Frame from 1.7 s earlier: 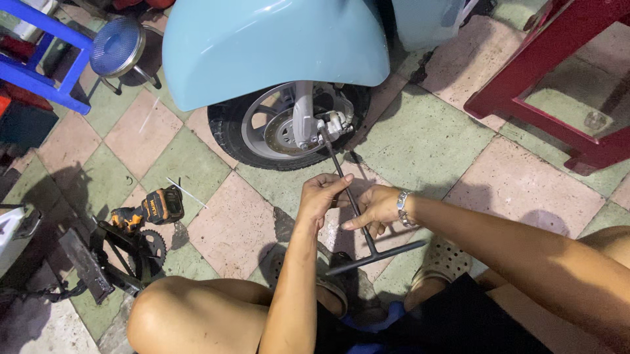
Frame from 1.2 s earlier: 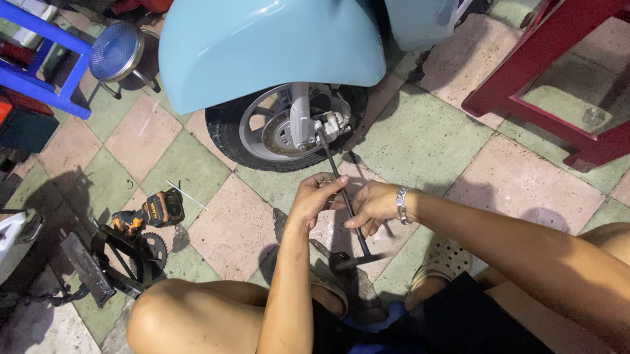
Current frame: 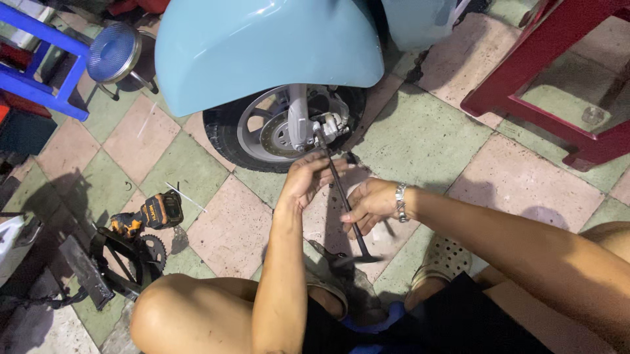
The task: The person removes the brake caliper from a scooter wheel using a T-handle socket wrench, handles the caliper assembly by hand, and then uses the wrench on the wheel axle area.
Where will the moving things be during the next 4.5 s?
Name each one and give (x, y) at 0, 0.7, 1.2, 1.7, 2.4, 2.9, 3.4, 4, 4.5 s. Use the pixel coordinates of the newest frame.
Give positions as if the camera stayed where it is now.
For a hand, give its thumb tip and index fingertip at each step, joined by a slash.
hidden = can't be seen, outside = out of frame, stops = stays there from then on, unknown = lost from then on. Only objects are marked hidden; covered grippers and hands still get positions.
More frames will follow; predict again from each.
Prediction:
black T-handle socket wrench: (345, 204) (345, 218) (361, 234) stops
left hand: (325, 158)/(331, 153) (318, 145)/(324, 144) (317, 187)/(312, 190) (313, 167)/(305, 168) (319, 143)/(328, 145) (319, 141)/(328, 145) (320, 142)/(330, 143) (335, 151)/(348, 145) (315, 140)/(335, 142)
right hand: (346, 216)/(344, 216) (344, 240)/(354, 238) (360, 257)/(369, 262) (345, 189)/(347, 192) (334, 121)/(352, 122) (332, 115)/(335, 135) (331, 115)/(333, 132) (328, 130)/(351, 123) (327, 130)/(357, 108)

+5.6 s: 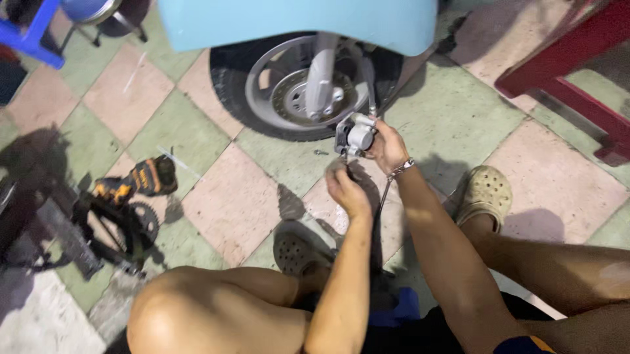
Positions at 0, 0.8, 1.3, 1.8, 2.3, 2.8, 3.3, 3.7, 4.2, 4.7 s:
silver brake caliper body: (360, 134) (374, 147) (372, 148) (370, 145) (398, 137) (380, 138) (376, 138) (376, 137) (370, 111) (371, 100)
metal caliper bracket with two slide pins: (342, 136) (356, 149) (354, 156) (351, 156) (312, 139) (292, 146) (307, 152) (323, 165) (324, 172) (334, 174)
left hand: (338, 164)/(346, 158) (363, 176)/(346, 125) (365, 174)/(356, 123) (363, 174)/(350, 119) (320, 159)/(304, 125) (307, 168)/(279, 126) (322, 174)/(300, 137) (334, 182)/(307, 161) (337, 184)/(296, 168) (349, 177)/(320, 160)
right hand: (376, 120)/(362, 116) (372, 131)/(354, 141) (373, 144)/(361, 144) (369, 142)/(358, 142) (403, 125)/(395, 126) (394, 126)/(363, 133) (397, 124)/(351, 144) (399, 123)/(355, 151) (372, 120)/(367, 106) (355, 174)/(345, 178)

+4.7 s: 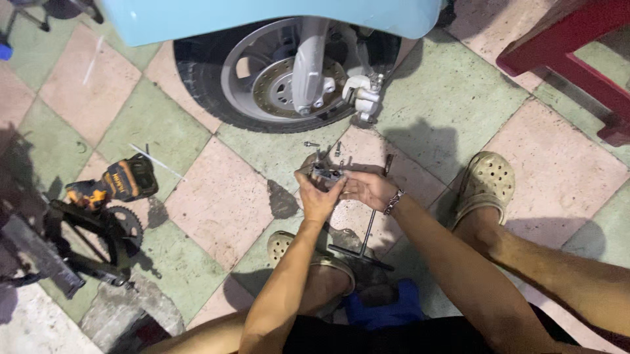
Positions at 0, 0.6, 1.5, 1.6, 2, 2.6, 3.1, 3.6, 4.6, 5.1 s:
metal caliper bracket with two slide pins: (327, 175) (324, 168) (338, 164) (338, 163) (338, 166) (337, 174) (338, 179) (338, 183) (337, 206) (332, 201)
left hand: (343, 179)/(310, 161) (337, 184)/(314, 169) (326, 213)/(313, 188) (325, 213)/(313, 188) (327, 217)/(317, 193) (323, 224)/(326, 198) (324, 231)/(331, 206) (317, 230)/(319, 204) (317, 255)/(338, 222) (319, 252)/(328, 227)
right hand: (349, 173)/(338, 178) (344, 179)/(329, 162) (343, 191)/(346, 157) (343, 192)/(349, 149) (342, 197)/(349, 140) (346, 207)/(339, 147) (351, 197)/(337, 162) (347, 212)/(337, 153) (344, 200)/(335, 204) (348, 227)/(330, 183)

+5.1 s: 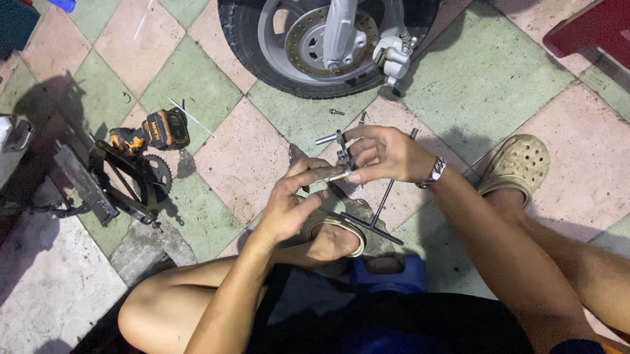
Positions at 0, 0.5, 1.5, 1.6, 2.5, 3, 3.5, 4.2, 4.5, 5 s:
metal caliper bracket with two slide pins: (343, 153) (344, 157) (336, 164) (337, 164) (336, 173) (340, 174) (350, 177) (340, 180) (336, 180) (340, 170)
left hand: (322, 198)/(334, 174) (308, 189)/(326, 184) (303, 191)/(304, 154) (303, 191)/(302, 152) (299, 192)/(311, 156) (299, 186)/(308, 155) (307, 202)/(332, 169) (295, 205)/(315, 171) (293, 206)/(314, 184) (296, 211)/(311, 170)
right hand: (354, 179)/(343, 138) (350, 188)/(345, 131) (345, 198)/(333, 138) (344, 197)/(333, 137) (350, 201)/(326, 147) (355, 202)/(330, 147) (377, 196)/(346, 158) (358, 205)/(329, 157) (351, 201)/(330, 159) (353, 195)/(335, 147)

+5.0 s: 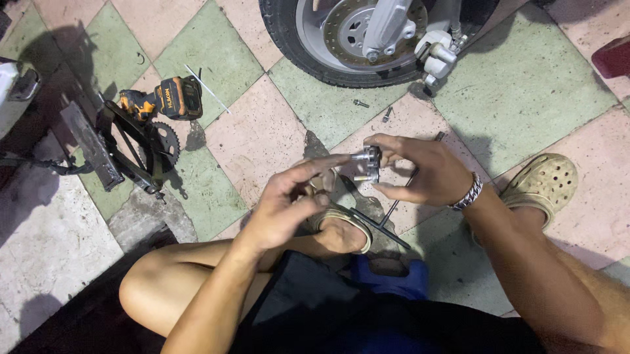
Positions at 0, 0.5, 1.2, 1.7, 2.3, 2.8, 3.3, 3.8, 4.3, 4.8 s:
metal caliper bracket with two slide pins: (368, 164) (376, 175) (393, 154) (418, 131) hidden outside outside outside (489, 65) (444, 136)
black cloth rag: hidden hidden hidden hidden outside outside outside (457, 141) (401, 148) (388, 152)
left hand: (321, 203)/(343, 161) (318, 191)/(349, 159) (310, 179)/(346, 164) (328, 171)/(352, 136) outside outside (614, 299)/outside (438, 147)/(439, 131) (395, 134)/(380, 129) (368, 174)/(359, 168)
right hand: (377, 192)/(368, 139) (396, 192)/(374, 162) (411, 125)/(403, 161) (448, 118)/(407, 135) unknown

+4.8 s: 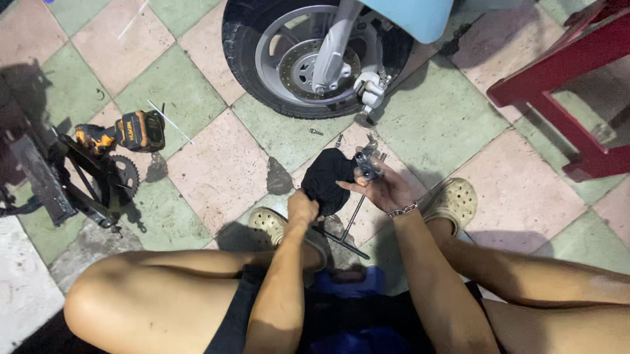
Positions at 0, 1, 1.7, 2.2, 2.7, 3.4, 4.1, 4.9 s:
silver brake caliper body: (370, 91) (370, 91) (370, 91) (368, 98) (353, 117) (359, 122) stops
metal caliper bracket with two slide pins: (367, 161) (347, 143) (336, 155) (320, 148) (306, 119) (331, 110) (335, 111) (342, 114)
black cloth rag: (328, 181) (337, 183) stops
left hand: (313, 203)/(305, 198) (339, 203)/(326, 194) (324, 164)/(330, 164) (313, 153)/(315, 151) (305, 136)/(299, 132) (334, 121)/(321, 109) (339, 124)/(324, 107) (340, 124)/(331, 114)
right hand: (385, 170)/(359, 154) (358, 165)/(347, 138) (354, 169)/(341, 150) (368, 102)/(382, 88) (373, 108)/(345, 115) (371, 117)/(353, 114) (368, 119)/(355, 121) (368, 117)/(355, 123)

